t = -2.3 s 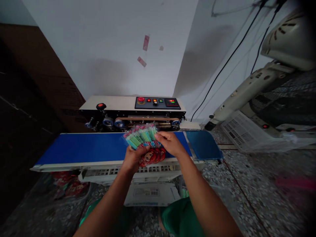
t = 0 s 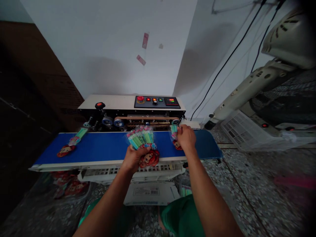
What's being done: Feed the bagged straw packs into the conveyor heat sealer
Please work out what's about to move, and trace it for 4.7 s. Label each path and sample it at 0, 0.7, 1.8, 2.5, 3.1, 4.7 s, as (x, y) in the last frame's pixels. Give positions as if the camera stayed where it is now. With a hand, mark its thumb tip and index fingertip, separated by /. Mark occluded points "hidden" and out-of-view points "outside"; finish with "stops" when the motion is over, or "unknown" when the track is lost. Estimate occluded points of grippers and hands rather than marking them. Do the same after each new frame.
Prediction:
bagged green straw pack: (176, 136) (120, 140) hidden hidden hidden hidden
bagged green straw pack: hidden hidden (149, 136) (185, 136) hidden hidden
bagged green straw pack: hidden hidden hidden hidden (153, 133) (115, 138)
left hand: (152, 147)/(149, 145) (148, 145)/(144, 141) (149, 145)/(147, 138) (152, 146)/(150, 142) (149, 144)/(147, 138) (153, 149)/(149, 146)
right hand: (178, 127)/(179, 127) (181, 124)/(177, 124) (154, 134)/(150, 133) (190, 130)/(190, 131) (158, 131)/(156, 135) (193, 127)/(192, 129)

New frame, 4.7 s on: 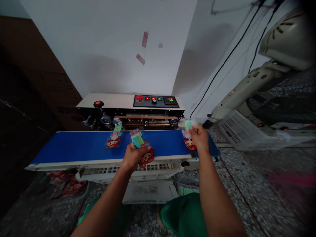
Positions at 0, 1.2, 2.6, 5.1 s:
bagged green straw pack: (189, 135) (112, 139) hidden hidden
bagged green straw pack: hidden (189, 136) (89, 141) hidden
left hand: (152, 147)/(149, 145) (147, 141)/(145, 142) (142, 138)/(147, 133) unknown
right hand: (192, 126)/(191, 128) (192, 128)/(190, 130) (149, 142)/(148, 143) (207, 198)/(214, 203)

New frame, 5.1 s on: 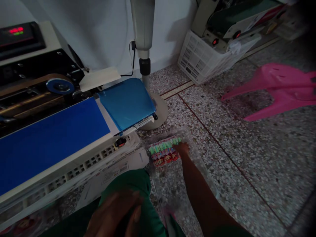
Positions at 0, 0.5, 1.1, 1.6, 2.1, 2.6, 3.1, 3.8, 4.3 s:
second bunch of bagged straw packs: (174, 148) (174, 148) (181, 151) (195, 155) hidden hidden hidden outside outside
bagged green straw pack: hidden hidden hidden hidden hidden hidden outside (99, 106) hidden

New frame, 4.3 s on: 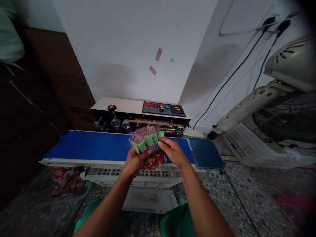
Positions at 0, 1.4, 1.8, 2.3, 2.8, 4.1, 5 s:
bagged green straw pack: hidden (192, 145) (173, 145) (133, 145) (133, 145) hidden hidden
bagged green straw pack: hidden hidden hidden hidden (194, 141) (117, 142) hidden
bagged green straw pack: hidden hidden hidden hidden hidden (193, 143) (142, 142)
right hand: (161, 142)/(156, 139) (197, 140)/(195, 142) (174, 134)/(171, 133) (168, 138)/(165, 137) (200, 135)/(196, 135) (199, 138)/(196, 137) (176, 135)/(171, 135)

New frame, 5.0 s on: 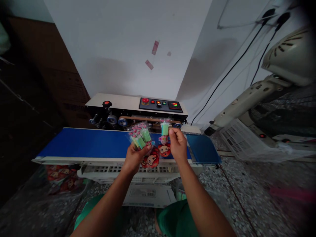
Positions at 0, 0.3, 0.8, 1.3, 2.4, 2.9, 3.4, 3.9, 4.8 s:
second bunch of bagged straw packs: (144, 143) (145, 143) (147, 143) (147, 144) (150, 146) (149, 142) (150, 142) (145, 144) (142, 144)
bagged green straw pack: (138, 138) (117, 138) hidden hidden hidden hidden hidden hidden hidden
bagged green straw pack: (165, 138) (190, 141) (166, 142) (166, 142) hidden hidden hidden hidden hidden
bagged green straw pack: hidden hidden hidden (162, 135) (179, 138) (148, 138) (107, 138) (107, 138) hidden
bagged green straw pack: hidden hidden hidden hidden hidden hidden hidden (191, 140) (139, 138)
right hand: (172, 131)/(168, 131) (195, 134)/(193, 134) (166, 132)/(162, 129) (167, 133)/(166, 135) (183, 131)/(183, 131) (160, 136)/(157, 133) (166, 136)/(162, 130) (195, 132)/(193, 132) (168, 134)/(163, 133)

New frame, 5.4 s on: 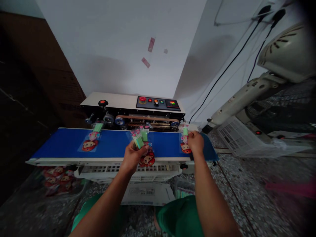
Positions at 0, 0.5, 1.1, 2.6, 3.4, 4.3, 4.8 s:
bagged green straw pack: (185, 140) (157, 139) (109, 138) hidden hidden hidden hidden
bagged green straw pack: hidden (152, 137) (185, 139) (69, 138) hidden hidden hidden
bagged green straw pack: hidden hidden hidden (180, 137) (123, 138) hidden hidden
bagged green straw pack: hidden hidden hidden hidden (186, 139) (158, 151) hidden
left hand: (149, 146)/(146, 143) (148, 145)/(145, 139) (150, 147)/(145, 142) (144, 139)/(149, 140) (144, 141)/(146, 133) (202, 210)/(201, 193) (196, 202)/(200, 191)
right hand: (190, 132)/(188, 134) (154, 136)/(151, 137) (189, 132)/(188, 133) (184, 132)/(184, 134) (192, 131)/(191, 132) (227, 192)/(224, 194) (192, 200)/(200, 204)

